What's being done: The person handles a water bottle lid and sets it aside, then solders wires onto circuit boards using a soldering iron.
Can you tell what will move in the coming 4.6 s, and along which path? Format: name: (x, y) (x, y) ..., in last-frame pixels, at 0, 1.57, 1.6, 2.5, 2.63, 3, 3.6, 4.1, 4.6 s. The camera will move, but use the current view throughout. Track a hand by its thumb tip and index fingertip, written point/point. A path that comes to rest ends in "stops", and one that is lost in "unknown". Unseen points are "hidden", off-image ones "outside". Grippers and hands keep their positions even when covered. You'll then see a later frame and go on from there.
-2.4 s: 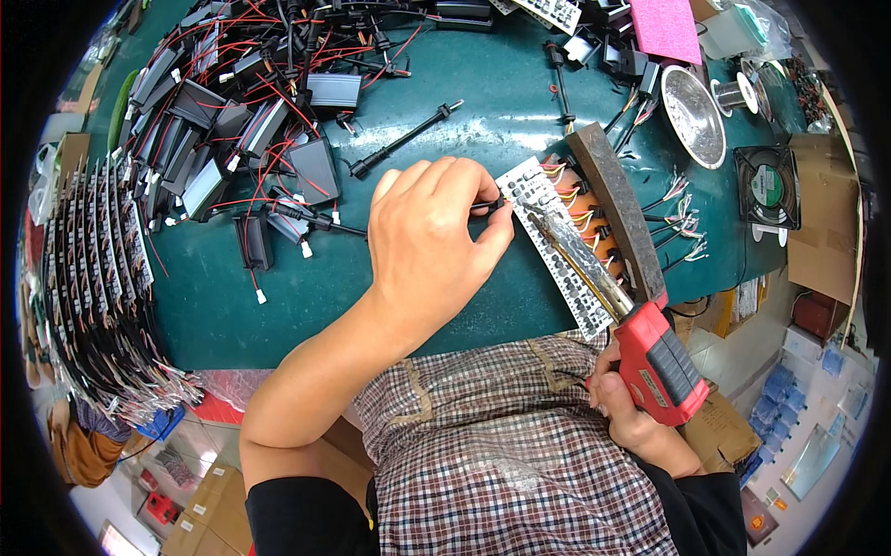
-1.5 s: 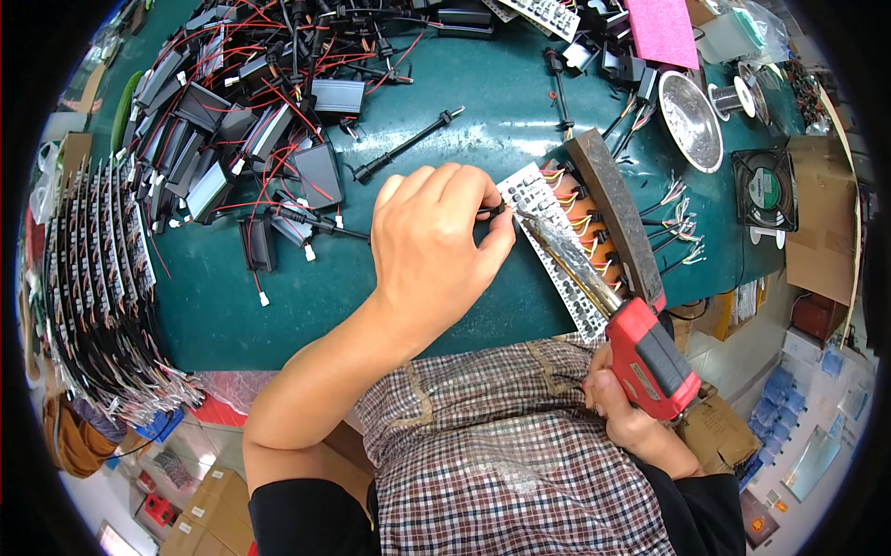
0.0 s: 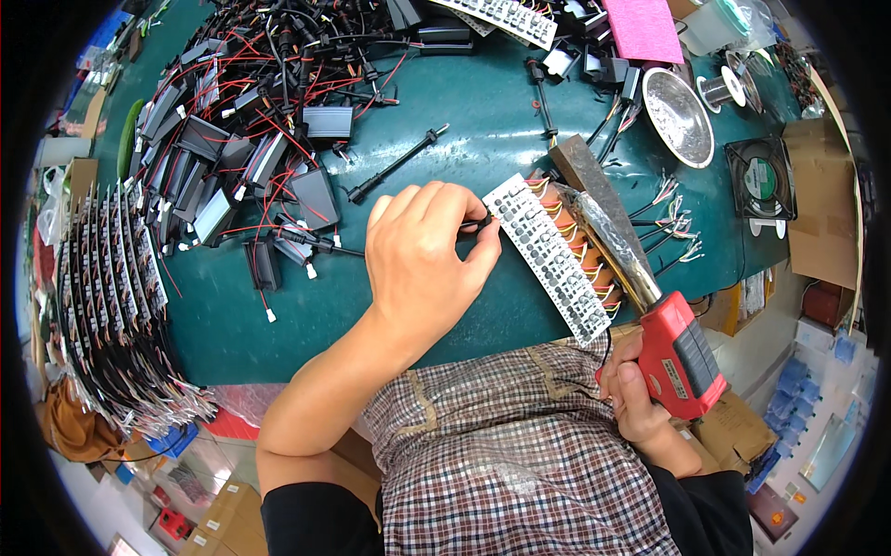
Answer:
red soldering gun: (663, 320) (682, 304) (683, 301) (679, 283) (677, 286) (683, 288) (677, 279) (674, 275) (668, 279)
black connector cable with orange ring: (469, 225) (445, 229) stops
black connector cable: (395, 165) (493, 274) (505, 293) (537, 362) (534, 364) (529, 364) (534, 363) (529, 365) (526, 361)
left hand: (486, 226)/(473, 222) (499, 251)/(492, 228) (521, 282)/(517, 258) (567, 361)/(557, 339) (566, 355)/(555, 334) (563, 350)/(551, 332) (565, 357)/(555, 336) (565, 355)/(553, 336) (556, 346)/(545, 326)
right hand: (618, 369)/(618, 360) (616, 362)/(627, 345) (608, 362)/(624, 340) (584, 353)/(617, 323) (578, 358)/(614, 322) (585, 352)/(624, 313) (582, 355)/(617, 310) (576, 354)/(614, 307) (571, 352)/(600, 313)

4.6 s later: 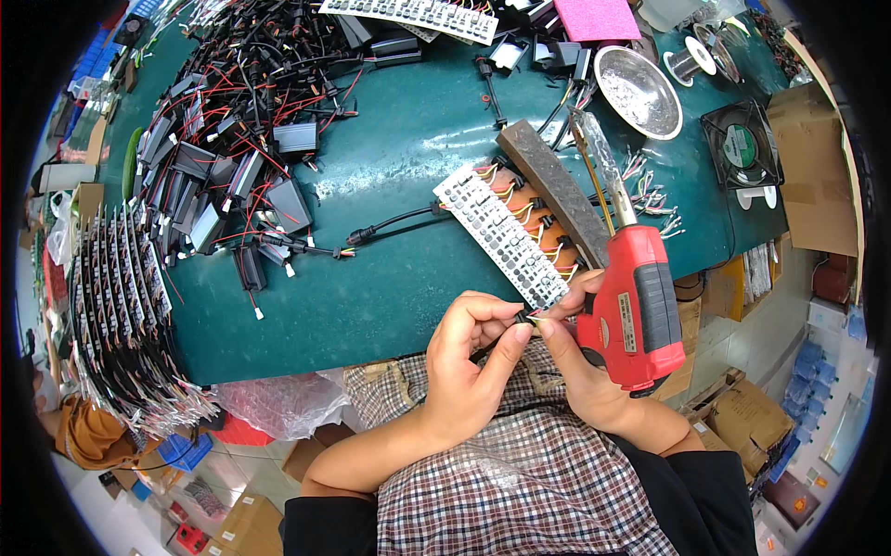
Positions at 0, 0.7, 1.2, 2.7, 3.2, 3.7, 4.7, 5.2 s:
red soldering gun: (633, 253) (659, 298) (602, 313) (602, 310) (617, 313) (618, 310) (619, 330) (608, 329)
black connector cable: (491, 346) (422, 246) (429, 246) (444, 248) (444, 248) (443, 249) (425, 250) (427, 249)
left hand: (522, 330)/(510, 311) (446, 230)/(435, 229) (449, 233)/(437, 232) stops
right hand: (540, 336)/(562, 293) (592, 364)/(595, 339) (569, 372)/(570, 353) (567, 368)/(566, 349) (574, 371)/(573, 352) (575, 369)/(573, 346) (581, 385)/(581, 366) (573, 383)/(576, 366)

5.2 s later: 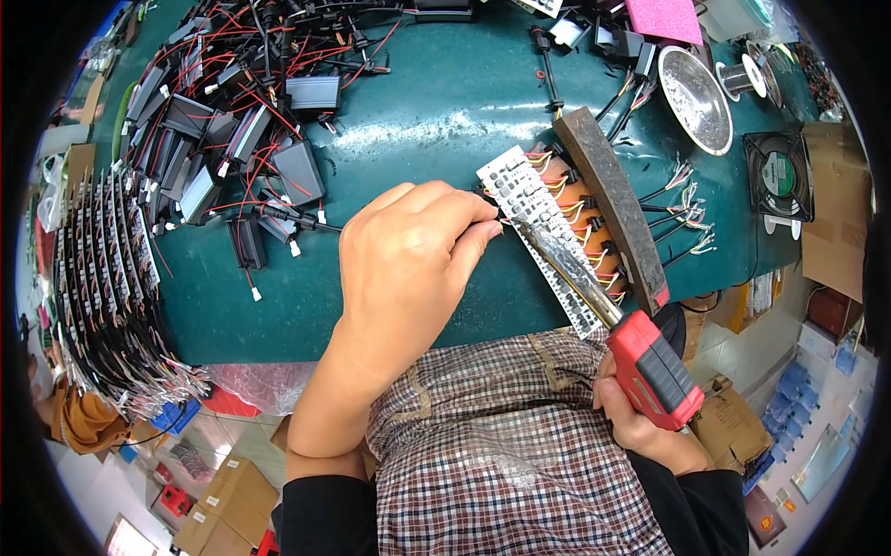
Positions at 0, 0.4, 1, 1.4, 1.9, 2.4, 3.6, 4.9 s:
red soldering gun: (631, 338) (628, 338) (644, 342) (646, 342) (649, 342) (661, 339) (661, 329) (648, 328)
black connector cable: (459, 238) (483, 220) (485, 221) (472, 228) (464, 231) (486, 228) (478, 233) (475, 235)

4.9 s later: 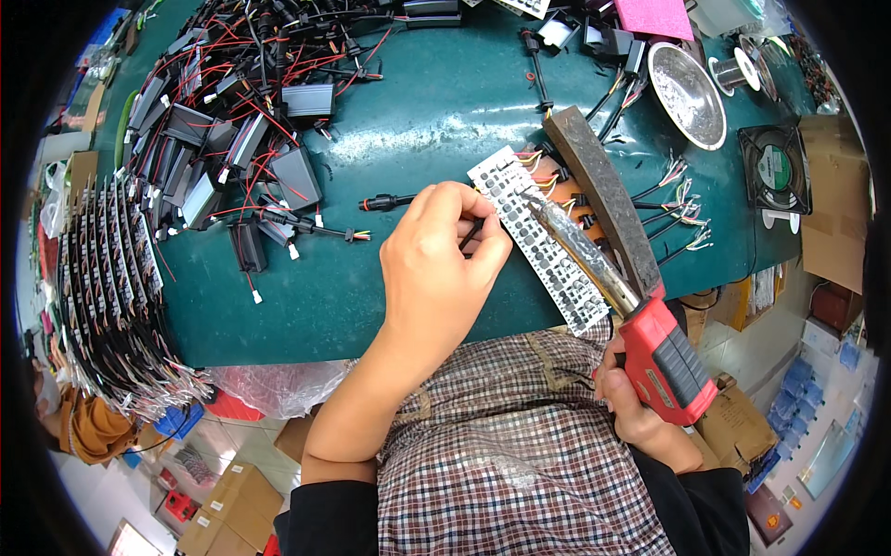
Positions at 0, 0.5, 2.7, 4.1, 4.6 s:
red soldering gun: (645, 325) (627, 331) (624, 330) (652, 333) (642, 346)
black connector cable: (469, 236) (466, 238) hidden (452, 232) (457, 232)
right hand: (595, 378)/(598, 353) (584, 385)/(590, 370) (583, 386)/(587, 368) (599, 384)/(602, 370) (596, 393)/(598, 376)

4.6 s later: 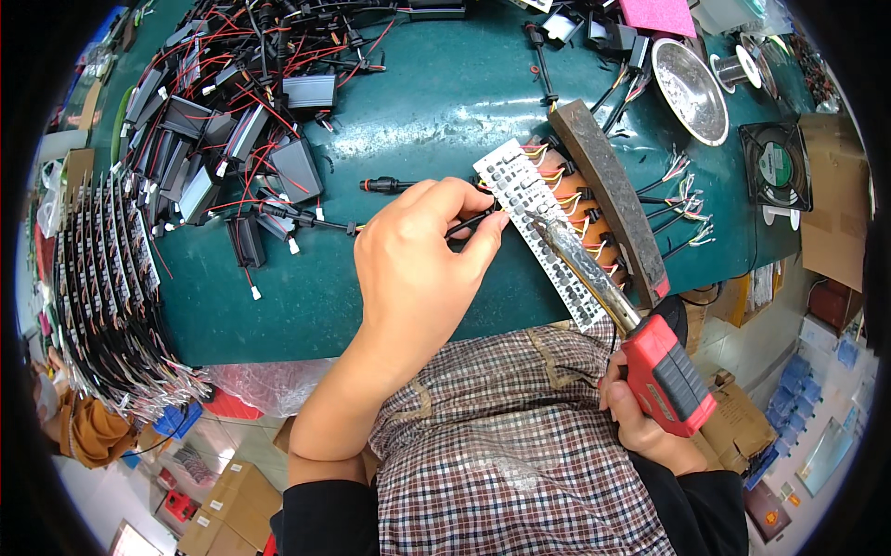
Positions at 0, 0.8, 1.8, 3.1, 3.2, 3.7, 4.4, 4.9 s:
red soldering gun: (646, 341) (634, 335) (630, 335) (668, 333) (671, 330) (677, 324) (677, 320) (673, 313)
black connector cable: (461, 225) (490, 222) (486, 228) (485, 228) (485, 227) (488, 226) (481, 225) (444, 237)
left hand: (499, 217)/(481, 208) (498, 227)/(493, 210) (497, 223)/(492, 217) (495, 222)/(490, 216) (497, 222)/(490, 217) (496, 223)/(489, 215) (495, 226)/(479, 222) (318, 181)/(275, 176)
right hand: (600, 388)/(602, 371) (593, 385)/(595, 368) (590, 385)/(592, 371) (612, 378)/(610, 375) (618, 373)/(621, 375) (626, 369)/(632, 366) (628, 364)/(632, 361) (631, 356)/(634, 349)

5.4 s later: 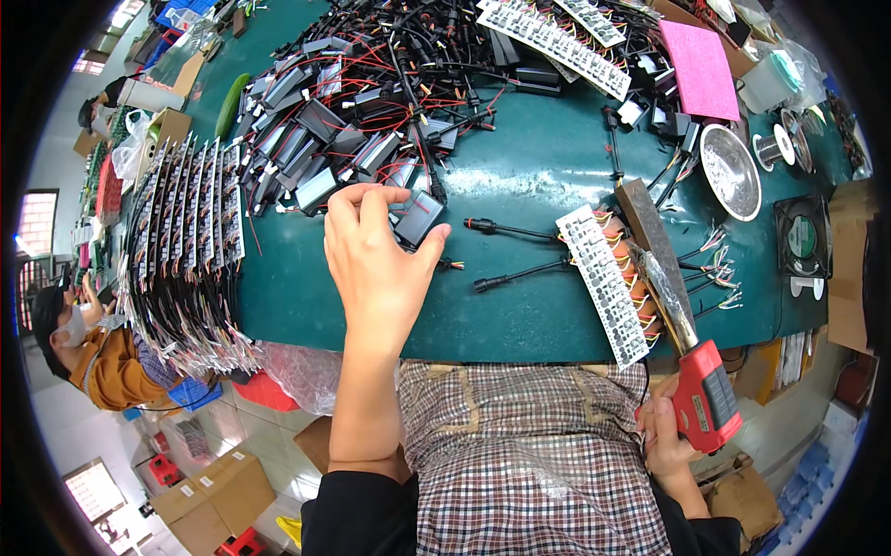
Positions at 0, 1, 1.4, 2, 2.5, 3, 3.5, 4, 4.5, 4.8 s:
red soldering gun: (696, 364) (692, 361) (694, 360) (696, 362) (704, 347) (698, 315) (699, 323) (697, 321) (690, 325) (681, 337)
black connector cable: (426, 157) (426, 157) (430, 173) (438, 168) (548, 313) (570, 366) (568, 381) (558, 379) (559, 381) (546, 354)
left hand: (429, 229)/(404, 205) (388, 151)/(379, 140) (427, 143)/(400, 134) (433, 158)/(397, 133) (571, 312)/(574, 289) (597, 379)/(597, 357) (602, 378)/(598, 362) (599, 369)/(592, 355) (598, 372)/(591, 357) (586, 339)/(579, 325)
right hand: (656, 400)/(657, 399) (652, 398)/(653, 392) (654, 397)/(654, 391) (656, 397)/(654, 398) (641, 392)/(650, 377) (609, 378)/(639, 341) (617, 371)/(645, 346) (615, 371)/(645, 339) (605, 377)/(636, 346) (606, 380)/(631, 353)

